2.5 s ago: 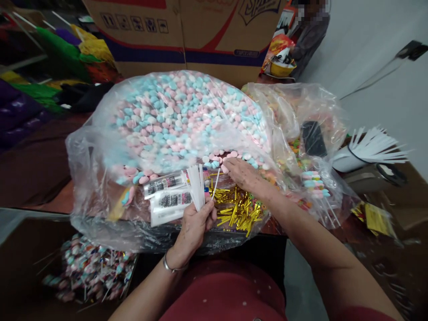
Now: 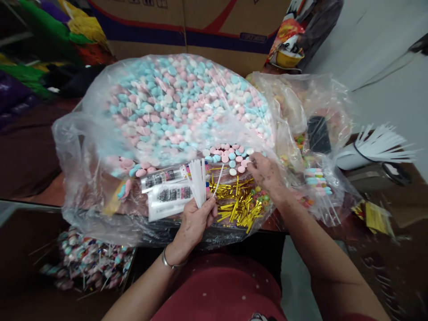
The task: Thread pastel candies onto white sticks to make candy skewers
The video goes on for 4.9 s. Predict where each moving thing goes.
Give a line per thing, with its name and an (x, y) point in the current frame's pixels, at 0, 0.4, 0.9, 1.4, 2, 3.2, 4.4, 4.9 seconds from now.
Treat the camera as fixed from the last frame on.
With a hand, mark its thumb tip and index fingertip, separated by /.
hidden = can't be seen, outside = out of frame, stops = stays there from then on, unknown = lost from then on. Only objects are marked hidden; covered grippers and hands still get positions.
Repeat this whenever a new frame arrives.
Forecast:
bunch of white sticks: (199, 183) (197, 183) (198, 183) (198, 183) (200, 183) (212, 185) (207, 185) (209, 186)
single white stick: (219, 180) (218, 181) (218, 181) (218, 181) (220, 183) (229, 184) (219, 195) (226, 187)
pink round candy: hidden hidden (231, 175) (229, 176) hidden (239, 168) (221, 192) (226, 188)
left hand: (217, 196)/(213, 199) (217, 196)/(213, 198) (216, 196)/(213, 199) (216, 196)/(213, 200) (216, 198)/(215, 202) (220, 201)/(221, 205) (219, 201)/(218, 204) (219, 201)/(218, 201)
right hand: (248, 164)/(247, 165) (228, 172)/(226, 173) (241, 167)/(238, 167) (232, 174)/(229, 177) (229, 174)/(226, 175) (237, 169)/(237, 167) (224, 189)/(217, 185) (263, 182)/(261, 185)

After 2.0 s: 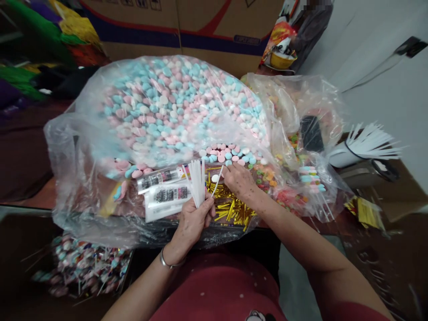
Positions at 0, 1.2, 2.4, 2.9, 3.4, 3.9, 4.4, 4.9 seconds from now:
bunch of white sticks: (197, 183) (210, 184) (204, 185) stops
single white stick: (217, 182) (226, 183) (216, 194) (223, 186) stops
pink round candy: hidden (235, 167) (218, 191) (223, 187) stops
right hand: (226, 173)/(223, 175) (234, 168)/(234, 166) (222, 188)/(215, 184) (260, 180)/(257, 183) (256, 177)/(254, 180) (264, 176)/(258, 177) (261, 177)/(257, 177) (259, 183)/(260, 187)

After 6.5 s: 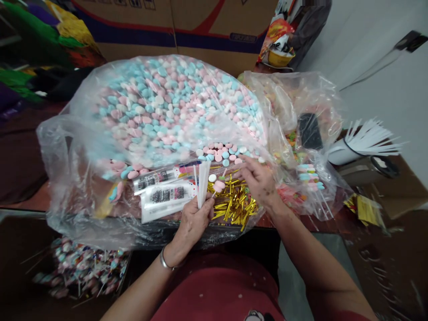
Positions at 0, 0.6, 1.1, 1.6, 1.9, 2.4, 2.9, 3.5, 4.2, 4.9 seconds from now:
bunch of white sticks: (203, 184) (190, 183) (189, 183) (190, 184) (194, 185) (202, 187) (187, 183) (189, 183) (197, 185) (195, 186)
single white stick: (219, 185) (210, 182) (209, 181) (212, 182) (218, 183) (220, 185) (209, 180) (212, 179) (218, 185) (218, 185)
pink round candy: (219, 185) (210, 183) (209, 182) (212, 182) (217, 184) (220, 186) (209, 181) (211, 181) (217, 186) (217, 187)
green gummy ring: (222, 179) (212, 174) (211, 174) (214, 175) (221, 177) (223, 178) (211, 172) (214, 173) hidden hidden
right hand: (241, 168)/(233, 158) (242, 156)/(237, 154) (230, 171)/(225, 170) (227, 166)/(224, 166) (231, 176)/(226, 174) (228, 172)/(223, 172) (225, 173)/(221, 175) (232, 162)/(224, 162) (219, 181)/(213, 174) (267, 172)/(263, 173)

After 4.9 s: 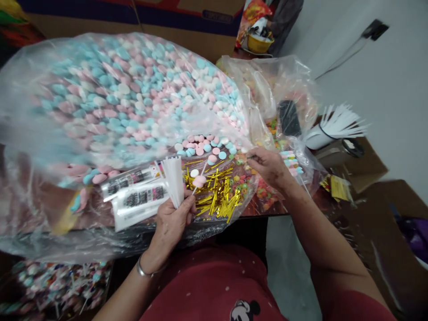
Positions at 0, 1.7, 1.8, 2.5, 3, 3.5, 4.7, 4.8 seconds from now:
bunch of white sticks: (175, 182) (172, 183) (172, 183) (172, 183) (190, 186) (192, 184) (183, 185) (184, 185)
single white stick: (200, 179) (200, 180) (200, 180) (199, 180) (211, 185) (211, 184) (207, 184) (207, 184)
pink round candy: (199, 181) (199, 181) (199, 181) (199, 182) (209, 187) (209, 185) stops
left hand: (193, 196)/(193, 197) (194, 196)/(192, 197) (195, 197)/(192, 196) (195, 196)/(193, 197) (201, 201)/(201, 201) (199, 199)/(202, 202) (201, 200)/(198, 200) (200, 200)/(198, 200)
right hand: (249, 161)/(246, 162) (243, 175)/(241, 177) (246, 169)/(240, 170) (236, 179)/(233, 184) (229, 168)/(228, 166) (224, 168)/(224, 164) (250, 179)/(247, 180) (242, 180)/(239, 183)

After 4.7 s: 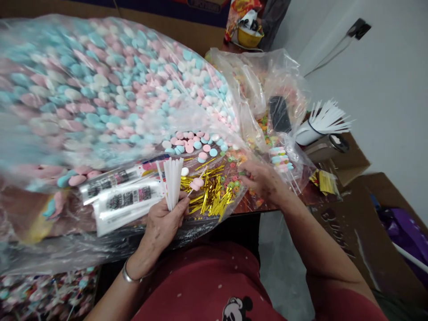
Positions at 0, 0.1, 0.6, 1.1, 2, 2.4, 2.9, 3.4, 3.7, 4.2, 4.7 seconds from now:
bunch of white sticks: (172, 184) (173, 184) (173, 184) (172, 184) (183, 183) (184, 181) (182, 182) (178, 182) (171, 181) (169, 182) (175, 180)
red gummy ring: hidden hidden hidden hidden (214, 168) (211, 169) (205, 173) hidden hidden hidden hidden
right hand: (241, 176)/(239, 177) (234, 178)/(231, 180) (236, 164)/(233, 166) (231, 170)/(231, 176) (214, 166)/(217, 164) (209, 165)/(212, 163) (207, 171)/(200, 167) (210, 168)/(200, 157) (206, 149)/(206, 152) (203, 161)/(198, 161) (200, 156)/(203, 151)

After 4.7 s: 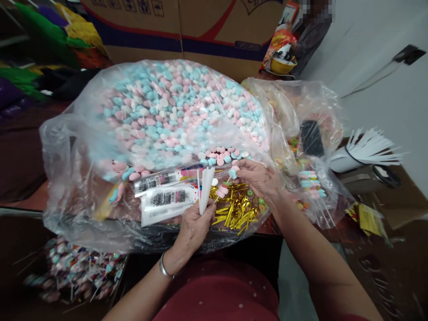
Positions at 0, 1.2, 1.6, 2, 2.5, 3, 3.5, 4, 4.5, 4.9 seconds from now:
bunch of white sticks: (205, 190) (206, 189) (205, 191) (200, 190) (201, 190) (201, 190) (201, 190) (200, 190) (210, 194) (214, 193)
single white stick: (224, 188) (222, 190) (222, 192) (218, 194) (220, 193) (220, 192) (219, 193) (220, 193) (225, 197) (227, 197)
pink round candy: (222, 191) (221, 192) (221, 193) (217, 195) (217, 198) (217, 198) (217, 198) (216, 198) (221, 201) (223, 201)
blue round candy: (233, 174) (228, 177) (227, 181) (222, 187) (221, 190) (221, 189) (221, 189) (221, 189) (228, 194) (229, 194)
pink round candy: (235, 169) (231, 174) (229, 178) (226, 182) (224, 186) (224, 184) (223, 185) (223, 185) (230, 190) (232, 189)
right hand: (233, 172)/(235, 167) (230, 176)/(224, 172) (230, 181)/(221, 176) (227, 191)/(216, 183) (238, 174)/(231, 167) (248, 167)/(245, 171) (251, 190)/(253, 196) (250, 193)/(250, 199) (240, 183)/(239, 176) (237, 184)/(237, 176)

